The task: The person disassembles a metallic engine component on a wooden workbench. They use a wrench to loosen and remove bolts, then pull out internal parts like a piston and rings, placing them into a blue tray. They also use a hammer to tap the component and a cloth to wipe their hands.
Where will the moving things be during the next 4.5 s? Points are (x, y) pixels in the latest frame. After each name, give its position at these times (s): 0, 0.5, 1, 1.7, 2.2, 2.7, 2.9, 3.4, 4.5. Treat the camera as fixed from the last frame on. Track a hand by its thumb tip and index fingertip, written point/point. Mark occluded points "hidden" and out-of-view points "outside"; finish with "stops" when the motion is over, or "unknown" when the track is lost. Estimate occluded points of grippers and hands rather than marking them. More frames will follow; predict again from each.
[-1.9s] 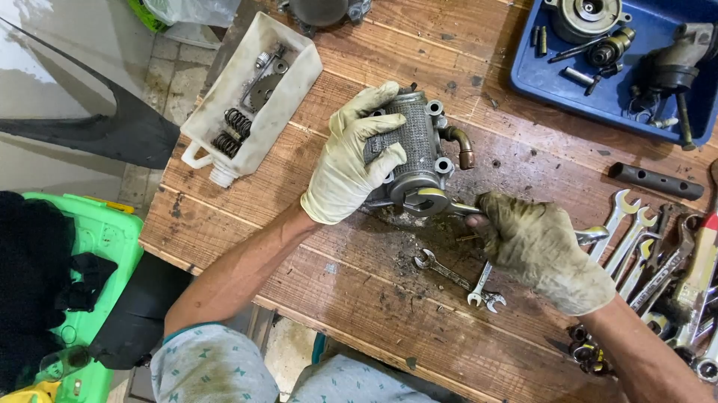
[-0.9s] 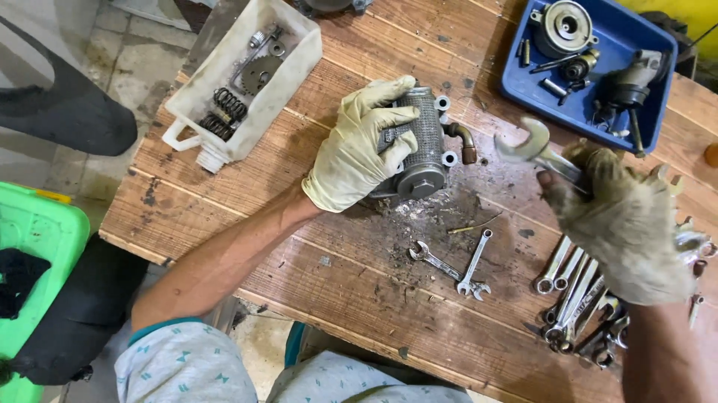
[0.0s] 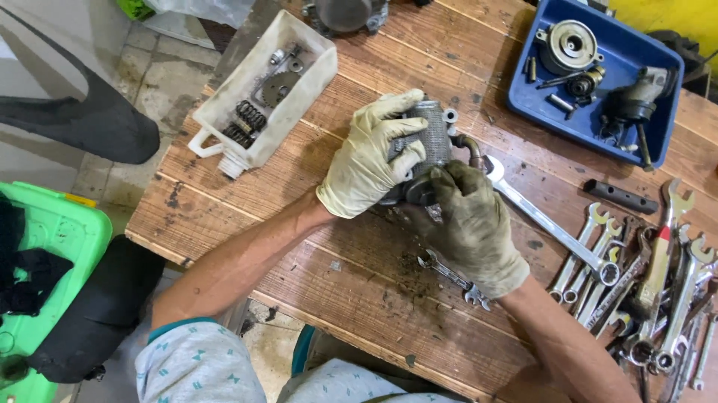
right hand: (405, 210)/(431, 176) (407, 201)/(434, 170) (412, 195)/(434, 177) (409, 199)/(430, 175) (405, 198)/(453, 173) (410, 206)/(444, 183) (416, 203)/(446, 178) (411, 203)/(441, 176) (418, 197)/(455, 165)

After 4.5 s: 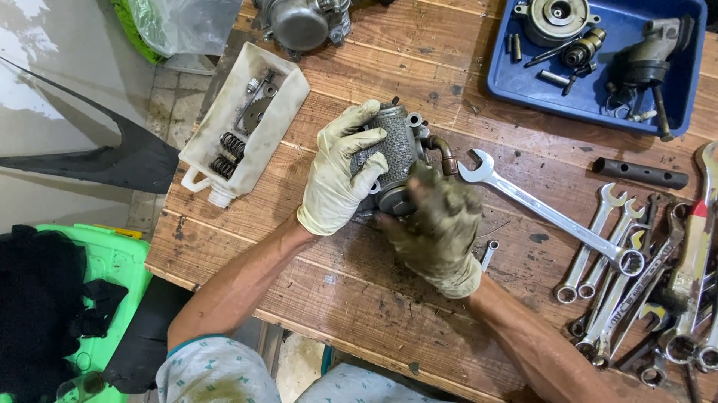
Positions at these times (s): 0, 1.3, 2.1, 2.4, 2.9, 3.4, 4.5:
grey metal cylinder head: (389, 157) (393, 159) (395, 158) (393, 159) (397, 147) (398, 130) (391, 131)
round metal valve cap: (398, 201) (401, 202) (401, 203) (399, 205) (401, 199) (396, 198) (392, 221)
left hand: (386, 157)/(383, 130) (387, 157)/(383, 132) (387, 154)/(383, 130) (387, 157)/(384, 130) (377, 154)/(366, 114) (360, 136)/(365, 103) (352, 136)/(357, 100)
right hand: (382, 209)/(408, 174) (386, 213)/(410, 178) (390, 217)/(408, 182) (384, 221)/(400, 186) (389, 213)/(410, 176) (430, 190)/(412, 180) (412, 205)/(409, 196)

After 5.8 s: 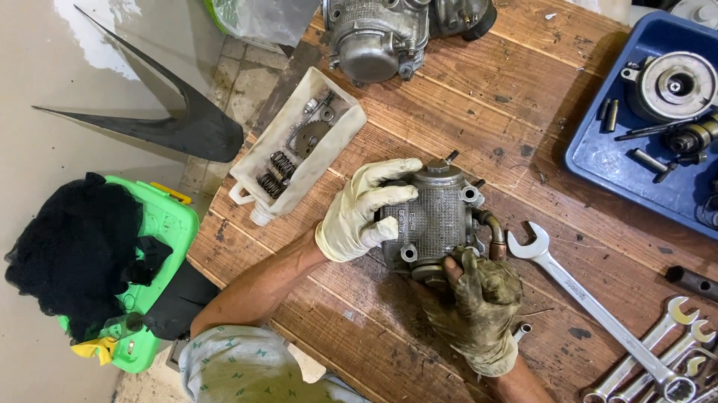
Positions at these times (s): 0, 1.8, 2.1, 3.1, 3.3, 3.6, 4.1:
grey metal cylinder head: (433, 221) (435, 220) (437, 218) (432, 232) (429, 236) (427, 241) (428, 242)
right hand: (435, 269)/(451, 255) (510, 273)/(454, 251) (484, 303)/(440, 300) (416, 279)/(465, 262) (420, 282)/(461, 266) (414, 279)/(470, 265) (417, 275)/(456, 262)

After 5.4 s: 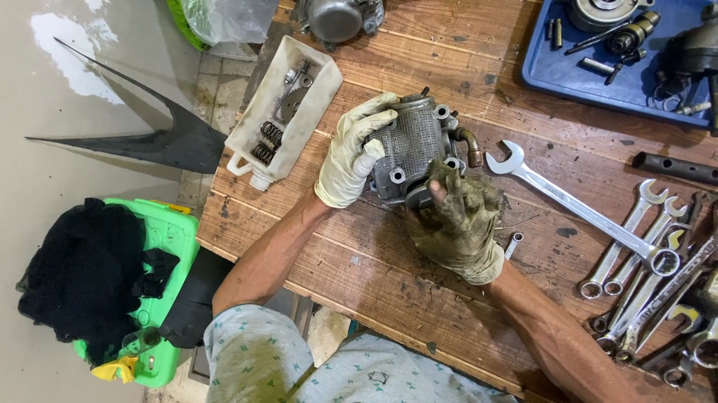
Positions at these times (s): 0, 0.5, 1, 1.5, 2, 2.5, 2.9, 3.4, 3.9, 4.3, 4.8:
round metal valve cap: (424, 196) (452, 189) (514, 140) (510, 141) (509, 139) (506, 140) (544, 111) (577, 47) (582, 70) stops
left hand: (378, 151)/(393, 114) (381, 148)/(396, 115) (380, 147)/(397, 114) (379, 147)/(397, 112) (380, 147)/(397, 114) (379, 146)/(396, 114) (378, 150)/(396, 115) (379, 144)/(393, 115) (379, 147)/(393, 115) (388, 148)/(381, 97) (398, 172)/(381, 103)
right hand: (411, 204)/(431, 177) (423, 200)/(472, 158) (545, 143)/(533, 121) (543, 136)/(534, 125) (537, 137)/(532, 123) (538, 139)/(532, 125) (578, 105)/(578, 86) (594, 31)/(599, 24) (567, 72)/(587, 54) (463, 140)/(468, 136) (462, 164)/(464, 168)

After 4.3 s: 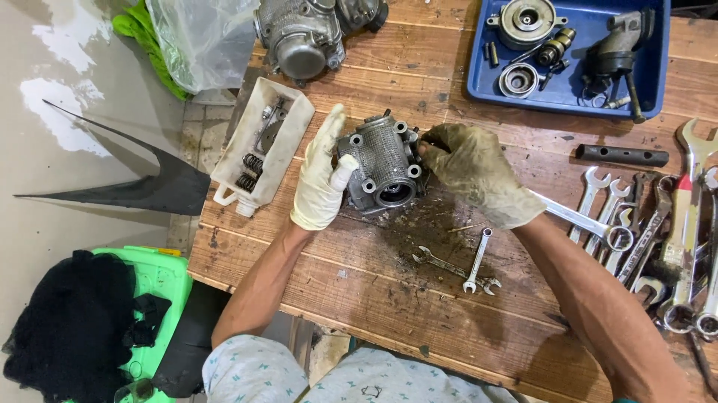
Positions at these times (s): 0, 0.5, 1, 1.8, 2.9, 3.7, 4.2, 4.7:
grey metal cylinder head: (381, 162) (385, 170) (397, 164) (399, 152) (401, 154) (392, 155) stops
large silver combination wrench: (544, 204) (544, 204) (544, 204) (549, 215) (547, 219) (570, 179) (540, 159) (521, 168)
round metal valve cap: (376, 119) (376, 119) (376, 119) (376, 119) (376, 119) (376, 119) (376, 119) (386, 182)
left hand: (356, 159)/(345, 117) (370, 182)/(348, 123) (386, 150)/(375, 116) (413, 135)/(387, 92) (400, 182)/(429, 137) (384, 142)/(363, 113) (392, 146)/(394, 103) (400, 141)/(407, 101)
right hand: (420, 146)/(426, 143) (422, 167)/(426, 171) (398, 191)/(411, 187) (521, 213)/(526, 199) (535, 177)/(512, 181) (504, 180)/(521, 183) (484, 172)/(483, 158) (479, 176)/(458, 164)

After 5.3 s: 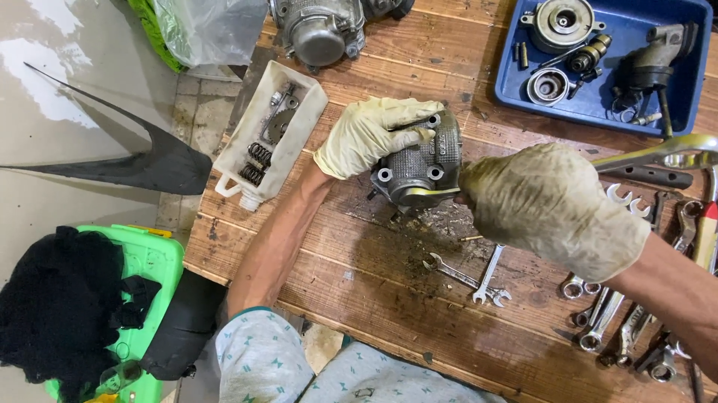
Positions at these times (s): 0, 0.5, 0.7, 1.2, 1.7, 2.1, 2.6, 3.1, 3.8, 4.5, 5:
large silver combination wrench: (538, 177) (522, 162) (524, 142) (562, 188) (528, 214) (513, 215) (522, 211) (540, 163) (566, 197) stops
round metal valve cap: (412, 195) (410, 196) (411, 197) (412, 197) (413, 192) (416, 194) (417, 194) (416, 194) (426, 190) (426, 190) (435, 188)
left hand: (424, 141)/(436, 109) (436, 135)/(441, 109) (436, 133)/(442, 109) (430, 133)/(439, 109) (435, 129)/(441, 107) (434, 129)/(441, 106) (433, 130)/(442, 106) (431, 129)/(438, 108) (420, 119)/(424, 104) (414, 128)/(404, 103) (407, 126)/(409, 99)
right hand: (498, 196)/(496, 203) (486, 201)/(485, 204) (480, 192)/(481, 194) (553, 194)/(505, 198) (487, 222)/(508, 248) (475, 218)/(490, 217) (495, 211)/(488, 207) (526, 203)/(513, 192) (527, 174)/(533, 154) (430, 207)/(458, 173) (414, 196)/(451, 157)

